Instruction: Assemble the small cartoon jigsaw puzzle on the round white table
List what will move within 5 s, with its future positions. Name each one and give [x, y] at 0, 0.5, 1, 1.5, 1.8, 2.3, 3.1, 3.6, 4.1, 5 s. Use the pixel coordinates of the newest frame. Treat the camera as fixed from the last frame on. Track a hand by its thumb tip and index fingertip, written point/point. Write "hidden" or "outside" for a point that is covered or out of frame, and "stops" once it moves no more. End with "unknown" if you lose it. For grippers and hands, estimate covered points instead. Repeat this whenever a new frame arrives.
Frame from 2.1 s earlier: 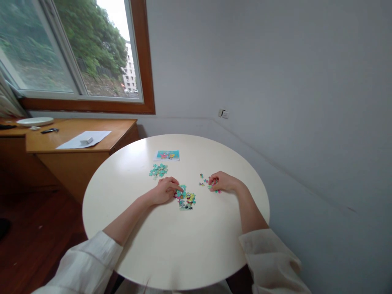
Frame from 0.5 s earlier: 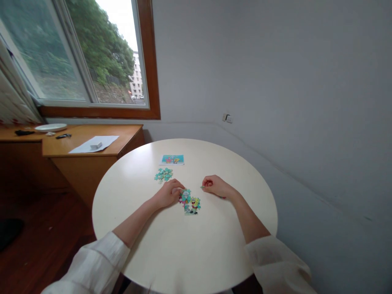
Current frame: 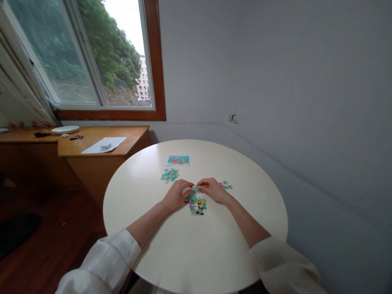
light green jigsaw piece: [195, 188] [195, 190] [191, 185] [188, 181] [188, 182] [188, 190] [188, 191] stops
left hand: [192, 190]/[195, 188] [191, 190]/[194, 192] [187, 185]/[188, 186] [184, 182]/[185, 183] [184, 182]/[185, 184] [183, 189]/[186, 190] [183, 190]/[185, 192] stops

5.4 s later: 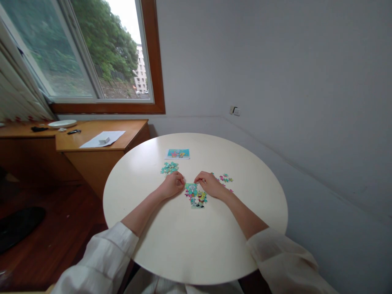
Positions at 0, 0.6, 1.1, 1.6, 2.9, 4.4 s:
left hand: [181, 185]/[183, 186] [179, 183]/[186, 185] [179, 184]/[187, 187] [179, 184]/[188, 187] [197, 202]/[199, 184] [191, 190]/[194, 182]
right hand: [201, 181]/[194, 184] [202, 180]/[195, 184] [202, 181]/[194, 185] [203, 180]/[194, 184] [226, 169]/[219, 169] [221, 172]/[218, 173]

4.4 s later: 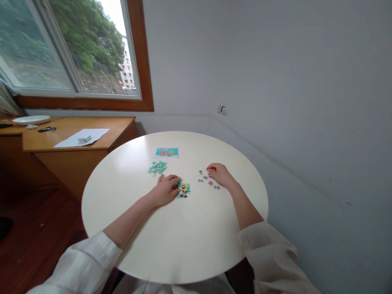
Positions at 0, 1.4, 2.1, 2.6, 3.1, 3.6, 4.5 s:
right hand: [209, 170]/[206, 171] [214, 176]/[215, 177] [206, 170]/[206, 171] [204, 168]/[203, 167] [201, 172]/[199, 171] stops

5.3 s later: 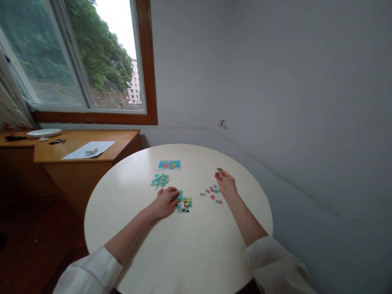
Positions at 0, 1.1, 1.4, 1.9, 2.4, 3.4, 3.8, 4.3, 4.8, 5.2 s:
teal jigsaw piece with dark patch: [219, 170] [232, 169] [230, 169] [226, 168] [220, 170] [203, 177] [191, 187] [183, 193] [181, 198] [179, 200]
right hand: [217, 170]/[219, 170] [229, 170]/[231, 170] [228, 171]/[231, 170] [225, 169]/[227, 166] [219, 169]/[221, 168] [203, 176]/[203, 173] [190, 186]/[191, 183] [185, 195]/[183, 192] [182, 201]/[179, 200] [182, 203]/[179, 203]

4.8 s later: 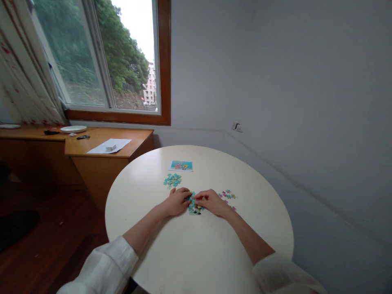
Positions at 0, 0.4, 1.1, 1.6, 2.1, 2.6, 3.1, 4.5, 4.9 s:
left hand: [190, 201]/[194, 197] [190, 201]/[193, 196] [192, 205]/[194, 196] [193, 207]/[194, 195] [192, 200]/[194, 192] [204, 213]/[204, 199] [204, 212]/[204, 199] [201, 209]/[204, 197] [195, 202]/[197, 190]
right hand: [195, 202]/[191, 201] [195, 205]/[191, 204] [195, 205]/[192, 205] [196, 202]/[195, 202] [219, 180]/[219, 181] [225, 179]/[224, 180] [224, 179]/[223, 180] [217, 185]/[216, 186] [216, 185]/[215, 186]

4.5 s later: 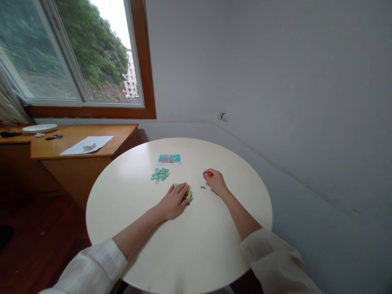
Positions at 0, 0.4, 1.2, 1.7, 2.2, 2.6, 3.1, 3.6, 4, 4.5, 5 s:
left hand: [189, 200]/[191, 188] [182, 194]/[185, 182] [179, 191]/[180, 181] [178, 190]/[180, 181] [179, 191]/[180, 181] [179, 190]/[181, 181] [179, 190]/[181, 181] [179, 191]/[181, 182] [179, 190]/[181, 181] [177, 188]/[180, 181] [177, 187]/[179, 180]

